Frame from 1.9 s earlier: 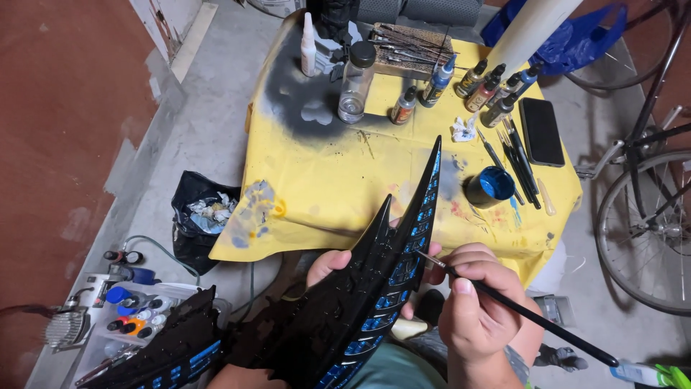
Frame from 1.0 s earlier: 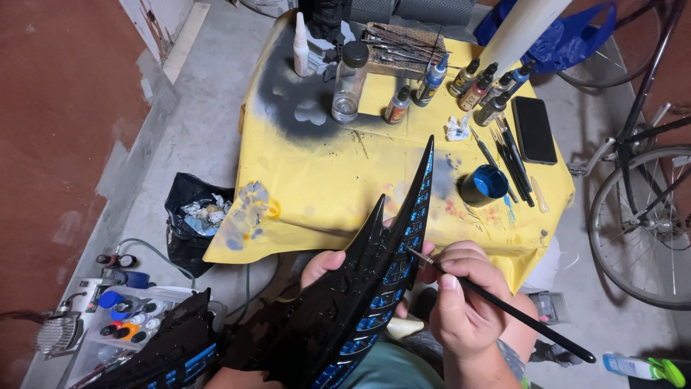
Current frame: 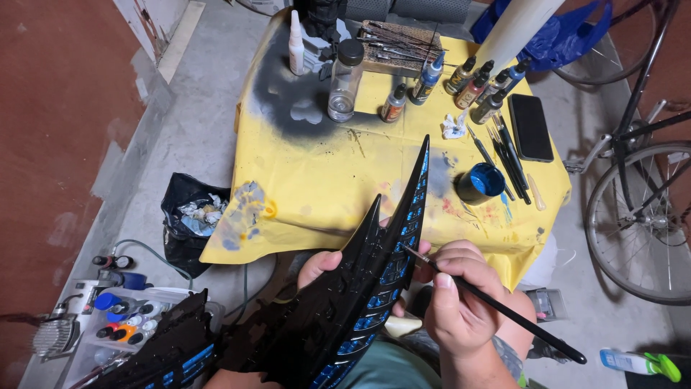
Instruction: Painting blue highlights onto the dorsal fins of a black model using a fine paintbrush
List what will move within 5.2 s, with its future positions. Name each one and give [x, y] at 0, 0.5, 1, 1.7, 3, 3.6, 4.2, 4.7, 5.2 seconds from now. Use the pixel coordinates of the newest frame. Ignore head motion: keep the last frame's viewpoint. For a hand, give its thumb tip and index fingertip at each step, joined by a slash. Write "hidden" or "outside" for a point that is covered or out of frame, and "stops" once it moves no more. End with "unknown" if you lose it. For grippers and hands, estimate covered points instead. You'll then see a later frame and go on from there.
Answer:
fine black-handled paintbrush: [494, 304] [496, 304] [494, 306] [498, 306] [516, 287] [507, 273] stops
left hand: [341, 254]/[403, 230] [341, 255]/[407, 233] [342, 255]/[405, 228] [343, 254]/[411, 238] [341, 256]/[403, 231] [342, 259]/[401, 249] [342, 259]/[401, 236] [343, 259]/[404, 249] [344, 258]/[404, 243]
right hand: [444, 274]/[443, 268] [446, 274]/[446, 268] [441, 277]/[441, 270] [445, 278]/[445, 271] [468, 273]/[466, 265] [459, 266]/[451, 262] [455, 265]/[450, 261] stops

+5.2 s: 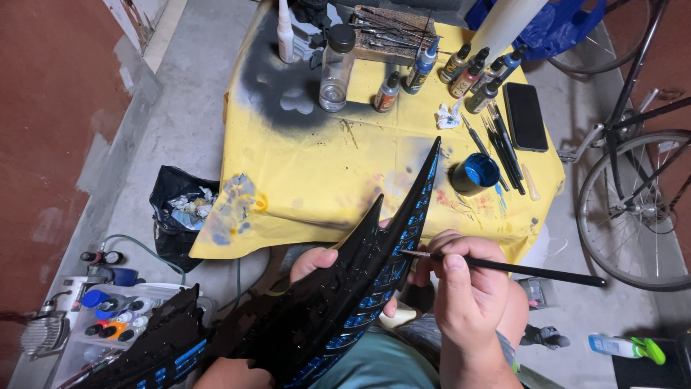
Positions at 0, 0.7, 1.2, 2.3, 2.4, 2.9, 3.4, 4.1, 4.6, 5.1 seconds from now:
black finned model with blue highlights: [320, 307] [320, 306] [321, 306] [322, 306] [322, 306] [321, 306] [322, 306] [322, 305] [321, 303] [304, 287]
fine black-handled paintbrush: [503, 267] [503, 265] [506, 267] [504, 265] [507, 266] [507, 270] [509, 276] [508, 274] [514, 277] [536, 266]
left hand: [337, 254]/[399, 237] [337, 253]/[396, 230] [337, 253]/[398, 238] [339, 255]/[395, 234] [340, 253]/[397, 238] [337, 253]/[402, 255] [339, 253]/[402, 244] [339, 252]/[395, 234] [334, 246]/[395, 222] [316, 226]/[377, 203]
right hand: [453, 257]/[447, 257] [453, 257]/[447, 255] [460, 259]/[451, 257] [456, 257]/[450, 255] [461, 258]/[452, 258] [460, 258]/[452, 258] [458, 262]/[451, 262] [461, 260]/[451, 260] [468, 261]/[463, 254] [505, 258]/[505, 243]

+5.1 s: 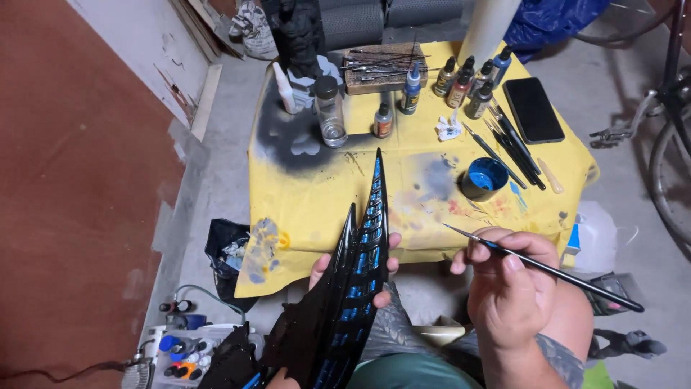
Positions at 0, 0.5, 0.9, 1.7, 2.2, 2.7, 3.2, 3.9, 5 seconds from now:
black finned model with blue highlights: [327, 313] [330, 309] [346, 298] [345, 291] [333, 312] [339, 328] stops
fine black-handled paintbrush: [542, 266] [550, 262] [561, 176] [516, 165] [543, 226] [508, 299] [495, 300] [492, 304] [487, 305]
left hand: [329, 255]/[386, 225] [330, 258]/[401, 240] [342, 246]/[394, 219] [336, 234]/[392, 215] [337, 239]/[400, 223] [350, 253]/[424, 248] [349, 256]/[422, 244] [351, 257]/[423, 246] [348, 256]/[413, 237]
right hand: [509, 261]/[508, 246] [511, 251]/[510, 242] [540, 176]/[537, 174] [498, 170]/[495, 167] [520, 227]/[507, 213] [464, 286]/[464, 277] [445, 280]/[444, 276] [443, 285]/[442, 277] [440, 285]/[438, 277]

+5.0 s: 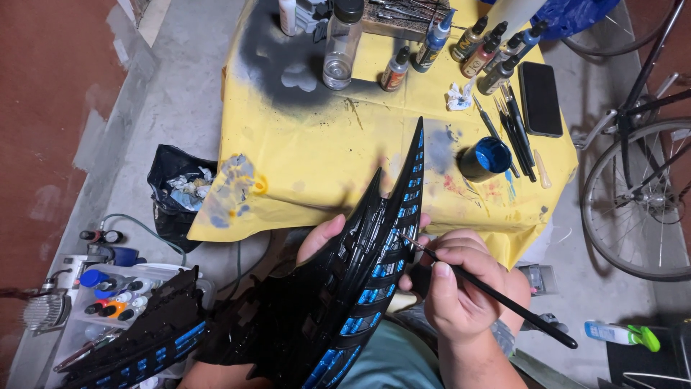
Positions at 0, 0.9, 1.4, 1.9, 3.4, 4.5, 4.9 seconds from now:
black finned model with blue highlights: [321, 294] [321, 294] [321, 295] [321, 295] [321, 294] [311, 283] [354, 217]
fine black-handled paintbrush: [488, 291] [491, 291] [492, 292] [498, 292] [492, 288] [574, 253] [544, 178]
left hand: [342, 217]/[415, 207] [343, 219]/[415, 213] [344, 219]/[412, 202] [344, 217]/[422, 223] [343, 219]/[419, 219] [333, 212]/[407, 211] [344, 174]/[387, 166]
right hand: [441, 263]/[439, 254] [443, 263]/[440, 256] [444, 263]/[439, 257] [451, 265]/[449, 262] [443, 263]/[441, 256] [542, 240]/[538, 228] [523, 168]/[524, 165]

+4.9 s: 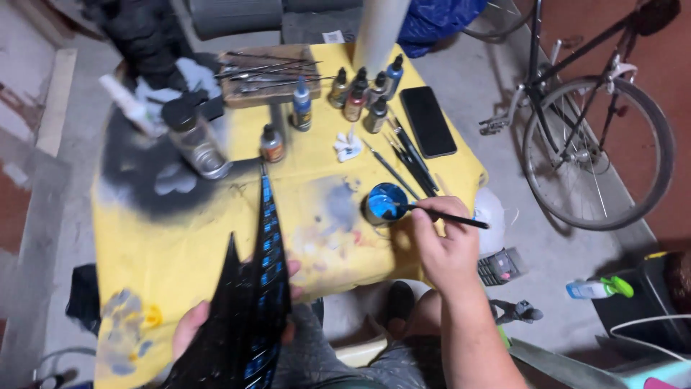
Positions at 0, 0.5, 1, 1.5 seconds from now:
black finned model with blue highlights: [235, 340] [266, 265] [233, 321] [237, 364]
fine black-handled paintbrush: [441, 215] [421, 195] [474, 214] [402, 305]
left hand: [206, 302]/[272, 258] [238, 244]/[278, 213] [226, 257]/[302, 229] [243, 279]/[329, 263]
right hand: [419, 210]/[420, 206] [403, 191]/[404, 189] [450, 209]/[451, 204] [377, 309]/[365, 295]

